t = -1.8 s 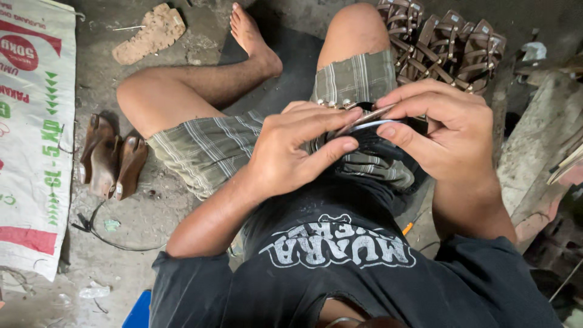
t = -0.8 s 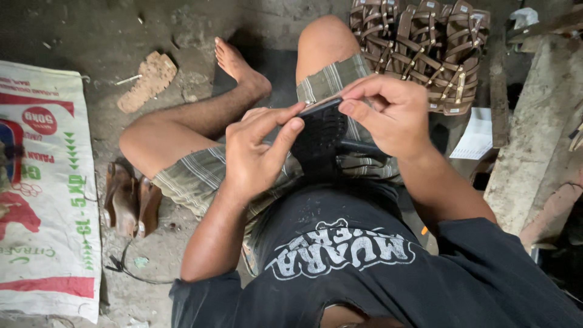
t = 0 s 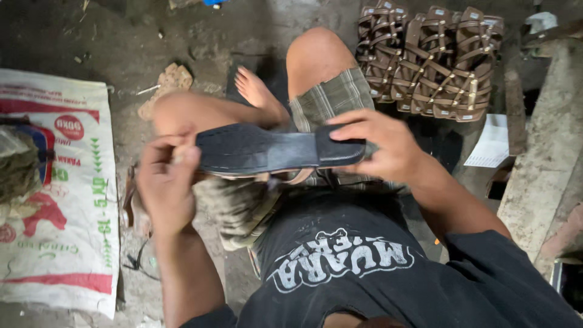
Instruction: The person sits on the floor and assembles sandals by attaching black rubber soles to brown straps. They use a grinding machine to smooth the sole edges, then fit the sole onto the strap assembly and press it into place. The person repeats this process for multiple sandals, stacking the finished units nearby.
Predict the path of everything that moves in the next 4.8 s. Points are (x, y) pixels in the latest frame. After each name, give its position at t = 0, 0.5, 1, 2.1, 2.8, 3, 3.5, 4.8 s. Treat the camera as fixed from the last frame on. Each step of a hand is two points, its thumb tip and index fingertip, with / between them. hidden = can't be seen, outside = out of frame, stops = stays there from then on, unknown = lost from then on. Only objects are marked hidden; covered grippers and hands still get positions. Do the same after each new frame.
brown strappy sandal with black sole: (273, 151) (291, 121) (269, 122) (315, 123) (332, 127) (338, 143) (273, 167) (282, 180)
black-handled hammer: (344, 164) (344, 164) (344, 164) (344, 164) (344, 164) (344, 164) hidden (345, 181)
left hand: (193, 150)/(182, 138) (304, 140)/(287, 114) (304, 121)/(295, 104) (329, 123)/(318, 110) (322, 141)/(313, 118) (333, 150)/(325, 121) (267, 168)/(241, 135) (295, 186)/(276, 160)
right hand: (338, 165)/(336, 129) (334, 119)/(334, 92) (317, 118)/(315, 94) (344, 128)/(341, 107) (363, 134)/(353, 109) (369, 152)/(358, 121) (357, 128)/(340, 112) (308, 179)/(307, 171)

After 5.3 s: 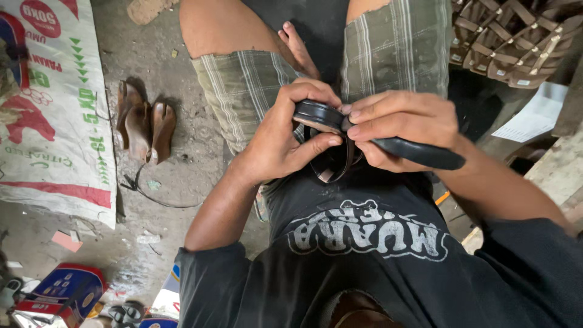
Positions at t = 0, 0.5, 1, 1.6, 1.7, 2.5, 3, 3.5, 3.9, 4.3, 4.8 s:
brown strappy sandal with black sole: (323, 129) (315, 125) (318, 131) (304, 129) (300, 130) (338, 53) (308, 120) (320, 123) (311, 125) (314, 122) (311, 115)
black-handled hammer: (405, 149) (397, 118) (396, 114) (472, 69) (477, 68) (389, 120) (388, 153) (387, 173) (389, 162) (393, 152) (395, 134)
left hand: (339, 141)/(319, 100) (330, 138)/(307, 94) (334, 141)/(305, 101) (283, 144)/(261, 103) (277, 144)/(256, 102) (320, 129)/(273, 50) (321, 162)/(278, 70) (338, 168)/(283, 87) (324, 169)/(271, 90) (329, 162)/(279, 88) (331, 149)/(284, 85)
right hand: (356, 132)/(357, 127) (360, 131)/(357, 118) (354, 139)/(349, 128) (418, 72)/(422, 59) (435, 68)/(438, 55) (349, 132)/(353, 95) (359, 160)/(359, 147) (354, 171)/(357, 161) (360, 170)/(359, 157) (357, 165)/(357, 154) (355, 152)/(353, 137)

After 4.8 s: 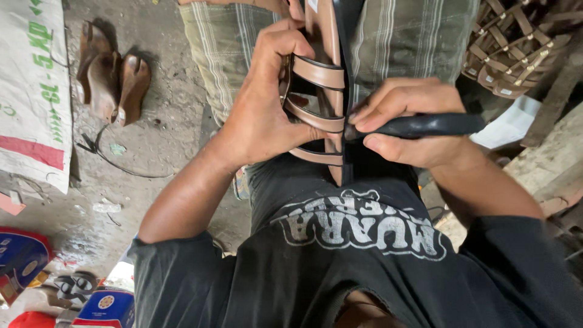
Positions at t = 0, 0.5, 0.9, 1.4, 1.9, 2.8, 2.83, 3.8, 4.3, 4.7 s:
brown strappy sandal with black sole: (323, 91) (315, 93) (325, 98) (343, 70) (347, 86) (365, 101) (364, 103) (353, 116) (328, 114) (327, 114)
black-handled hammer: (417, 126) (413, 130) (438, 123) (462, 94) (462, 113) (498, 115) (504, 118) (440, 134) (416, 162) (419, 173)
left hand: (337, 133)/(301, 49) (329, 137)/outside (339, 128)/outside (357, 105)/outside (360, 113)/(355, 20) (383, 115)/(381, 65) (383, 119)/(382, 68) (354, 139)/(383, 85) (346, 171)/(371, 139) (346, 184)/(361, 128)
right hand: (366, 140)/(366, 122) (363, 140)/(366, 121) (387, 128)/(388, 107) (401, 105)/(403, 84) (399, 121)/(400, 102) (432, 125)/(436, 104) (436, 128)/(441, 108) (389, 143)/(390, 127) (375, 166)/(377, 154) (378, 187)/(377, 176)

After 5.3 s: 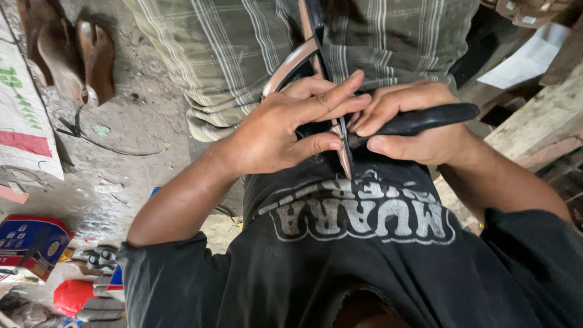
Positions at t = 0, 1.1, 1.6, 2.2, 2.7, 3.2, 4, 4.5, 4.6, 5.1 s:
brown strappy sandal with black sole: (319, 77) (320, 76) (325, 90) (338, 88) (315, 84) (308, 97) (308, 88) (307, 90) (306, 88) (311, 96)
black-handled hammer: (414, 121) (421, 130) (423, 134) (433, 125) (437, 103) (418, 107) (420, 92) (431, 79) (431, 70) (440, 47)
left hand: (341, 151)/(355, 75) (326, 130)/(316, 43) (334, 143)/(332, 59) (340, 134)/(350, 76) (304, 89)/outside (319, 129)/outside (300, 90)/outside (307, 89)/outside (302, 82)/outside (314, 80)/outside
right hand: (371, 143)/(367, 131) (372, 139)/(372, 124) (374, 145)/(376, 131) (380, 140)/(382, 124) (383, 124)/(383, 108) (361, 137)/(359, 125) (357, 105)/(358, 89) (355, 111)/(354, 91) (361, 98)/(362, 78) (363, 86)/(360, 68)

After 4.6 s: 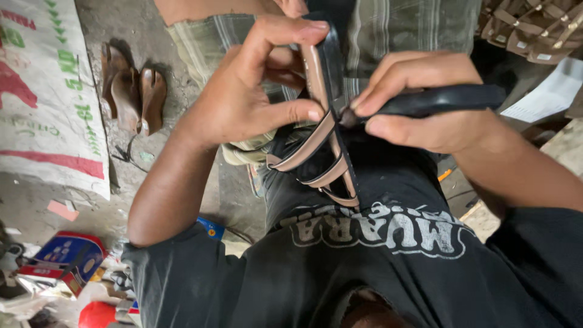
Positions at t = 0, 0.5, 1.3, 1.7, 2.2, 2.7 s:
brown strappy sandal with black sole: (322, 118) (324, 125) (370, 11) (425, 49) (421, 49) outside
black-handled hammer: (424, 103) (427, 85) (426, 112) (426, 122) stops
left hand: (319, 115)/(305, 43) (329, 112)/(318, 45) (470, 42)/outside (352, 59)/(371, 7) (375, 46)/(382, 18) outside
right hand: (368, 126)/(368, 110) (368, 117)/(365, 102) (497, 59)/(505, 20) (485, 73)/(487, 50) (452, 53)/(463, 72) outside

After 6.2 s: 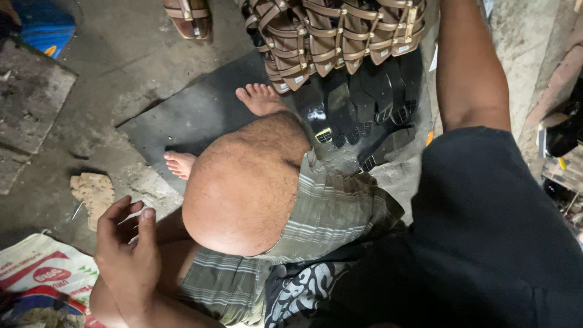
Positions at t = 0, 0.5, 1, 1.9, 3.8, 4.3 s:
brown strappy sandal with black sole: (189, 16) (189, 16) (165, 24) (180, 145) (121, 109) (121, 109)
brown strappy sandal: hidden hidden hidden hidden (348, 70) (339, 95)
left hand: (148, 211)/(126, 200) (150, 208)/(129, 197) (155, 202)/(127, 188) (119, 214)/(132, 202) unknown

